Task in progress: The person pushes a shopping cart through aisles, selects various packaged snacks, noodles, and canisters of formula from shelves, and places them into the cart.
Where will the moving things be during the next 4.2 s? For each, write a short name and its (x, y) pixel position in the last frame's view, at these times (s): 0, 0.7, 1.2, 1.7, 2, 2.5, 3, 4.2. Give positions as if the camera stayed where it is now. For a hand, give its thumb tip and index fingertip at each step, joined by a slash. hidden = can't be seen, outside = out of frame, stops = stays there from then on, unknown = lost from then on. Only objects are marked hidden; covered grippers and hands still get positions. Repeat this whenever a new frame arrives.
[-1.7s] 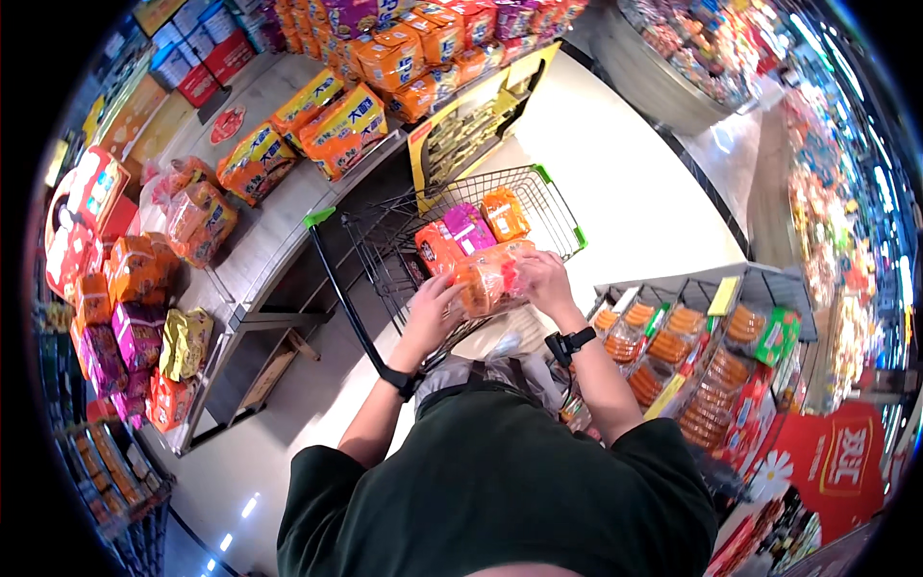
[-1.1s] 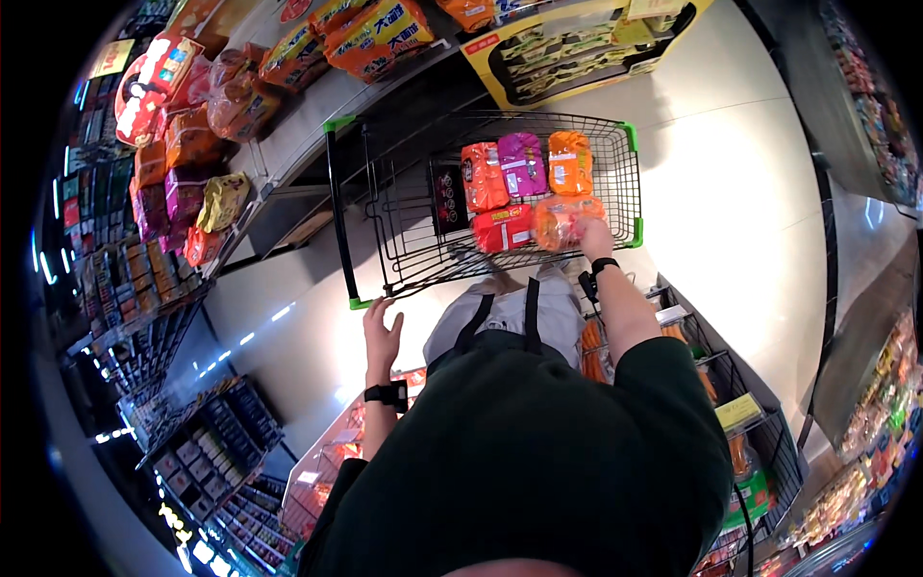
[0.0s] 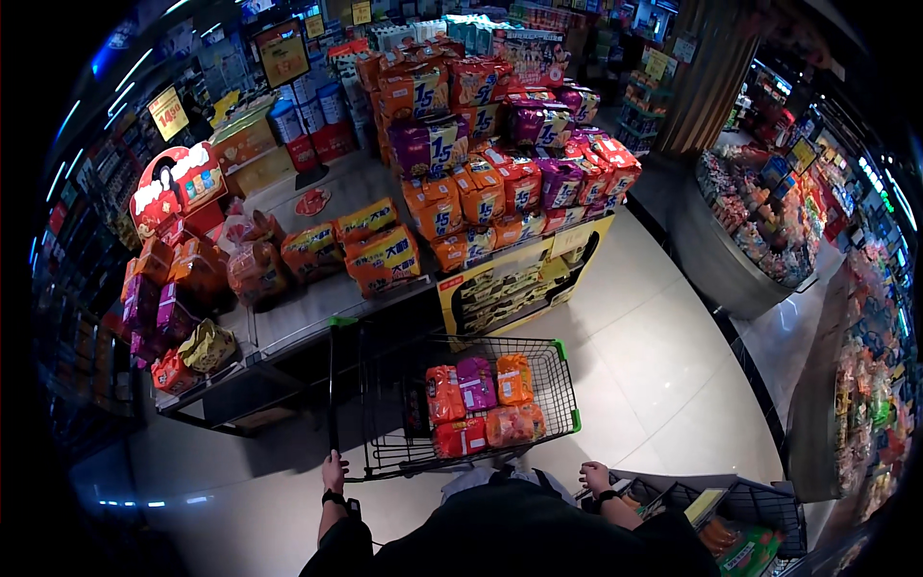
wire shopping cart with green corners: (461, 402) (528, 372) (589, 348) (620, 330) (639, 319) (660, 302) (662, 279) (616, 220)
left hand: (333, 448)/(341, 455) (438, 438)/(422, 428) (490, 439)/(481, 423) (525, 403)/(522, 391) (583, 338)/(590, 310) (621, 305)/(626, 296) (659, 299)/(650, 288) (654, 235)/(650, 232)
right hand: (581, 468)/(580, 465) (538, 419)/(537, 413) (509, 408)/(522, 387) (591, 391)/(595, 379) (622, 382)/(625, 367) (665, 367)/(665, 349) (707, 332)/(701, 326) (697, 231)/(693, 235)

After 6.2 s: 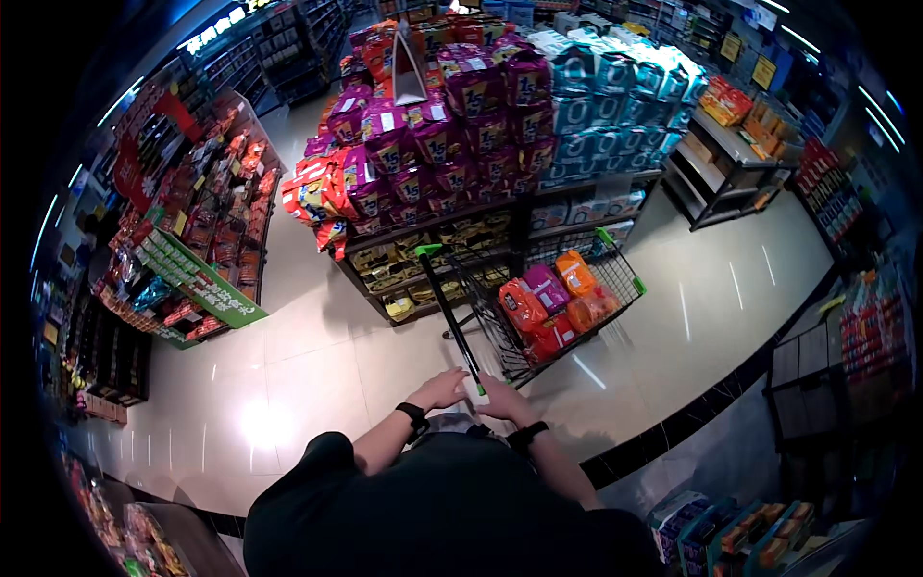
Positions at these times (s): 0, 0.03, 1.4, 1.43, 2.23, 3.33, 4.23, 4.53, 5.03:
wire shopping cart with green corners: (537, 307) (540, 310) (563, 273) (565, 272) (603, 228) (603, 228) (562, 259) (557, 261) (573, 259)
teal and white noodle multipack: (573, 69) (573, 69) (573, 69) (573, 69) (558, 63) (597, 232) (583, 253) (549, 264) (545, 257)
left hand: (463, 394)/(467, 373) (465, 395)/(467, 374) (469, 350)/(461, 355) (470, 351)/(462, 355) (541, 347)/(528, 345) (554, 264)/(559, 252) (498, 297)/(487, 303) stops
right hand: (476, 408)/(480, 374) (476, 409)/(479, 374) (616, 349)/(617, 336) (618, 335)/(618, 323) (566, 53)/(566, 50) (629, 203)/(620, 210) (586, 252)/(599, 250) (553, 259)/(558, 261) (604, 266)/(601, 246)

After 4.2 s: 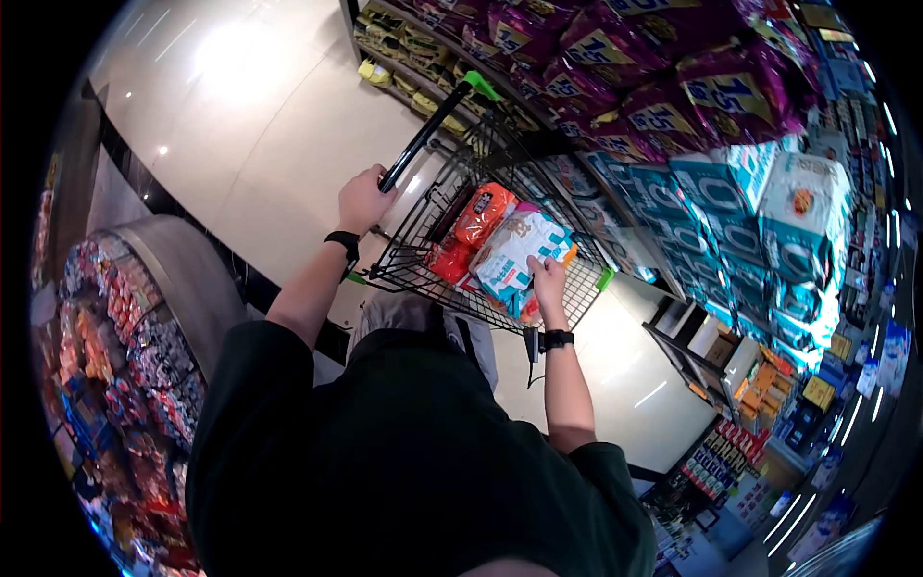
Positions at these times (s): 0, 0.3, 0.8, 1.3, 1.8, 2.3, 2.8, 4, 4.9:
wire shopping cart with green corners: (490, 238) (488, 232) (510, 244) (515, 246) (515, 246) (515, 246) (515, 246) (515, 246) (503, 260)
teal and white noodle multipack: (521, 257) (498, 210) (504, 202) stops
teal and white noodle multipack: (802, 216) (802, 216) (802, 216) (802, 216) (813, 220) (794, 287) (571, 355) (494, 296) (597, 503)
left hand: (394, 187)/(383, 178) (392, 189)/(381, 184) (395, 183)/(387, 172) (393, 206)/(394, 175) (420, 251)/(419, 228) (525, 331)/(524, 297) (459, 257)/(462, 251) (451, 268)/(447, 264) (400, 184)/(384, 179)
right hand: (527, 257)/(536, 274) (508, 211)/(511, 217) (514, 294)/(541, 277) (736, 307)/(769, 318) (806, 231)/(808, 228) (827, 306)/(832, 309) (542, 314)/(544, 310) (512, 304)/(512, 306) (486, 418)/(482, 416)

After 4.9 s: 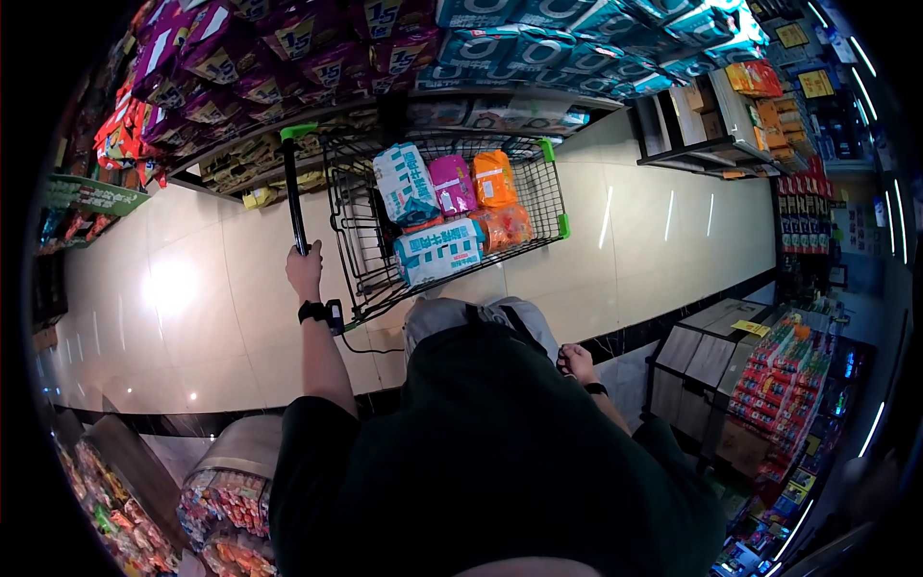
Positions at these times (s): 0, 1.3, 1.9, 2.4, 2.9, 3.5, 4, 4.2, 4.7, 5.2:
wire shopping cart with green corners: (437, 216) (538, 221) (566, 228) (624, 252) (655, 257) (676, 231) (687, 202) (689, 186) (690, 147) (686, 94)
left hand: (317, 244)/(306, 252) (433, 265)/(424, 269) (469, 246)/(473, 253) (548, 298)/(528, 301) (567, 276)/(571, 257) (604, 277)/(601, 263) (619, 245)/(612, 236) (632, 241)/(624, 230) (663, 208)/(647, 196) (663, 157)/(649, 152)
right hand: (564, 347)/(560, 347) (596, 383)/(593, 378) (587, 318)/(589, 306) (554, 335)/(552, 314) (599, 338)/(600, 325) (646, 330)/(643, 329) (670, 297)/(665, 301) (679, 279)/(676, 284) (693, 218)/(691, 221) (704, 167)/(701, 162)

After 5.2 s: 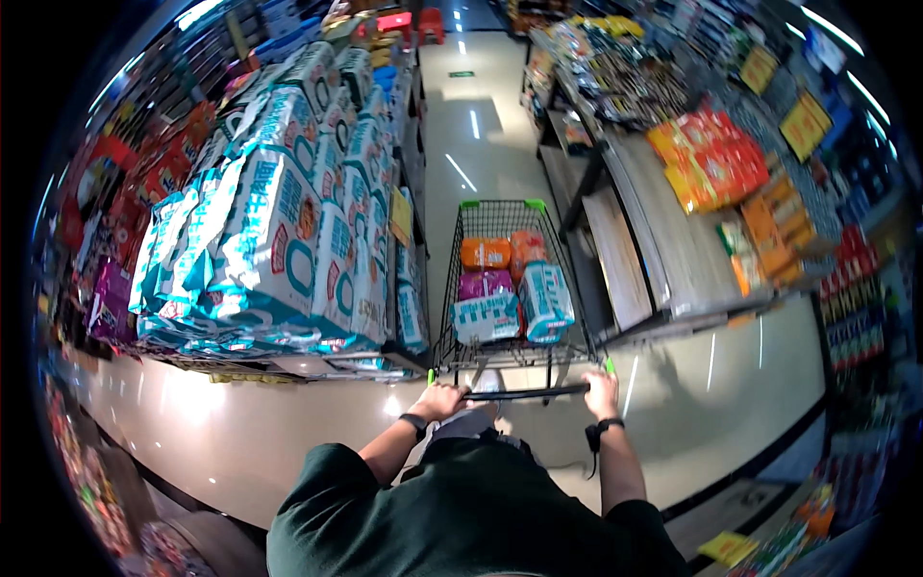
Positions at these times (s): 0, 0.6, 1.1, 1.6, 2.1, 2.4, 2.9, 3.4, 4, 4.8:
wire shopping cart with green corners: (509, 296) (493, 230) (478, 191) (470, 165) (472, 154) stops
dark green and white noodle multipack: (310, 79) (310, 79) (310, 79) (310, 79) (291, 107) (314, 64) (504, 92) (544, 106) (519, 123) (447, 138)
left hand: (471, 405)/(462, 395) (479, 317)/(473, 307) (468, 242)/(460, 239) (362, 91)/(346, 83) (277, 87)/(269, 93) (299, 42)/(295, 43) (480, 69)/(479, 66) (536, 99)/(535, 95) (504, 121)/(491, 113) (492, 176)/(482, 176)
right hand: (590, 386)/(583, 380) (584, 295)/(576, 292) (541, 235)/(541, 224) (522, 190)/(521, 187) (520, 179)/(516, 180) (526, 184)/(513, 185) (527, 85)/(513, 81) (551, 89)/(545, 82) (527, 103)/(524, 102) (460, 129)/(460, 130)

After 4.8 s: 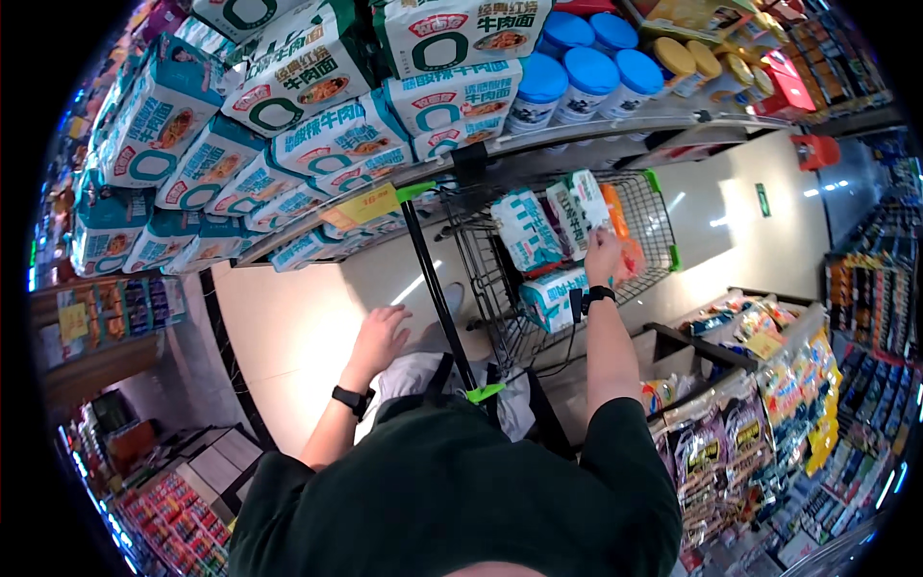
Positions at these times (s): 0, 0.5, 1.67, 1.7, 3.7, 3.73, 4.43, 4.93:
dark green and white noodle multipack: (461, 32) (461, 32) (484, 24) (483, 30) (626, 202) stops
left hand: (408, 333)/(409, 317) (434, 331)/(429, 312) outside (434, 7)/outside (497, 407)/(484, 395) (497, 408)/(483, 396) (505, 375)/(493, 354) (522, 383)/(526, 373)
right hand: (590, 235)/(592, 234) (565, 280)/(566, 276) (597, 380)/(600, 374) (597, 378)/(600, 371) (618, 219)/(615, 216) (616, 220)/(613, 217) (611, 314)/(609, 305) (636, 337)/(633, 328)

